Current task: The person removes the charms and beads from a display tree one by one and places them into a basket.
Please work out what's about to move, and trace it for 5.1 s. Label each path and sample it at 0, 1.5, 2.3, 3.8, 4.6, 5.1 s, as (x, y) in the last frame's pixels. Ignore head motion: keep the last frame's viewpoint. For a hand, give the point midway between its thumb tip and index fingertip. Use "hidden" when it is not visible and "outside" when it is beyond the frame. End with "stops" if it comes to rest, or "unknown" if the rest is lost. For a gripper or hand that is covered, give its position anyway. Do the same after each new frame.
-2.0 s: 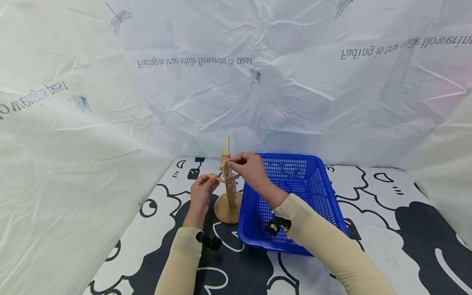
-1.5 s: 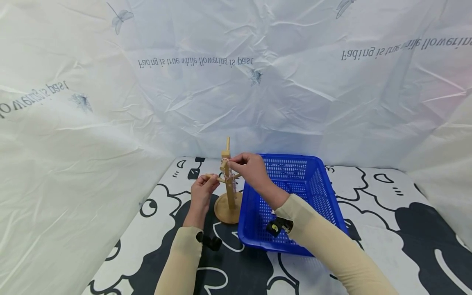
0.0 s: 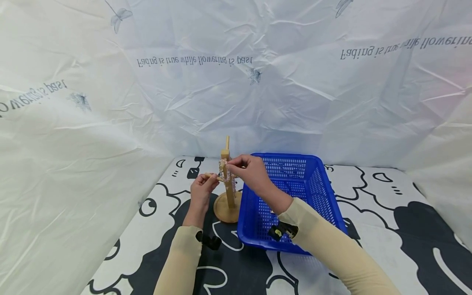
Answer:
pink bead bracelet: (224, 171) (224, 176) (222, 183) (248, 184) (261, 179) (262, 181)
right hand: (227, 166) (227, 170) (224, 172) (249, 174) (263, 173) (264, 174)

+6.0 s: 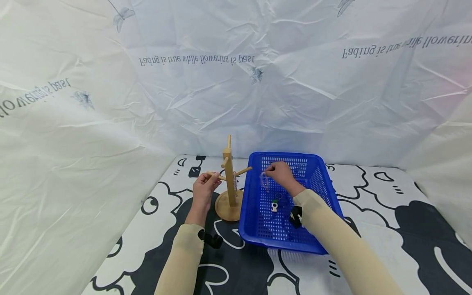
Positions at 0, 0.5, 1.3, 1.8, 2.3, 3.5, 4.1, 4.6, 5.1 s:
pink bead bracelet: (265, 181) (271, 183) (279, 184) (281, 185) stops
right hand: (267, 175) (276, 178) (287, 180) (290, 182) (293, 184) (293, 187) (293, 188) (293, 189) (295, 183)

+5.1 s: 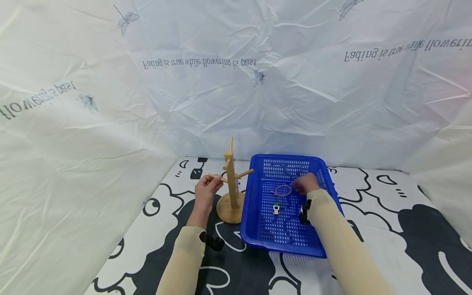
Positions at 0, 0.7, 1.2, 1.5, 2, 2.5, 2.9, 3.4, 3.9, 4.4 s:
right hand: (297, 185) (294, 171) (281, 164) (275, 163) (263, 166) (256, 168) (252, 169) (252, 170) (253, 173) (251, 177)

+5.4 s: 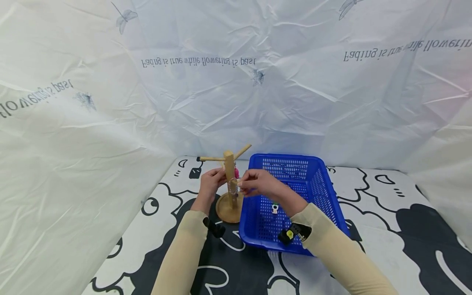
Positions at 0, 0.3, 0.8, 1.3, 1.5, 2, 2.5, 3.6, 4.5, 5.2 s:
left hand: (226, 170) (229, 170) (231, 170) (230, 171) (228, 169) (214, 163) (209, 156) (213, 153) stops
right hand: (240, 186) (235, 187) (231, 189) (231, 189) (231, 189) (230, 189) (230, 189) (230, 190) (230, 188) (235, 180)

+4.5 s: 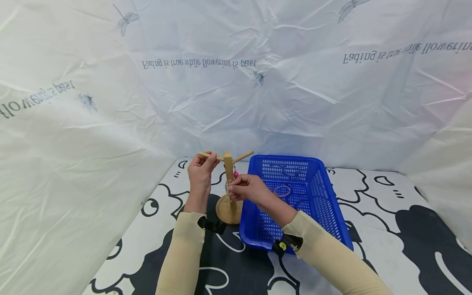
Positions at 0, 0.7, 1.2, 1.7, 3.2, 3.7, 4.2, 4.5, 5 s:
right hand: (230, 189) (235, 181) (238, 181) (236, 183) (232, 183) stops

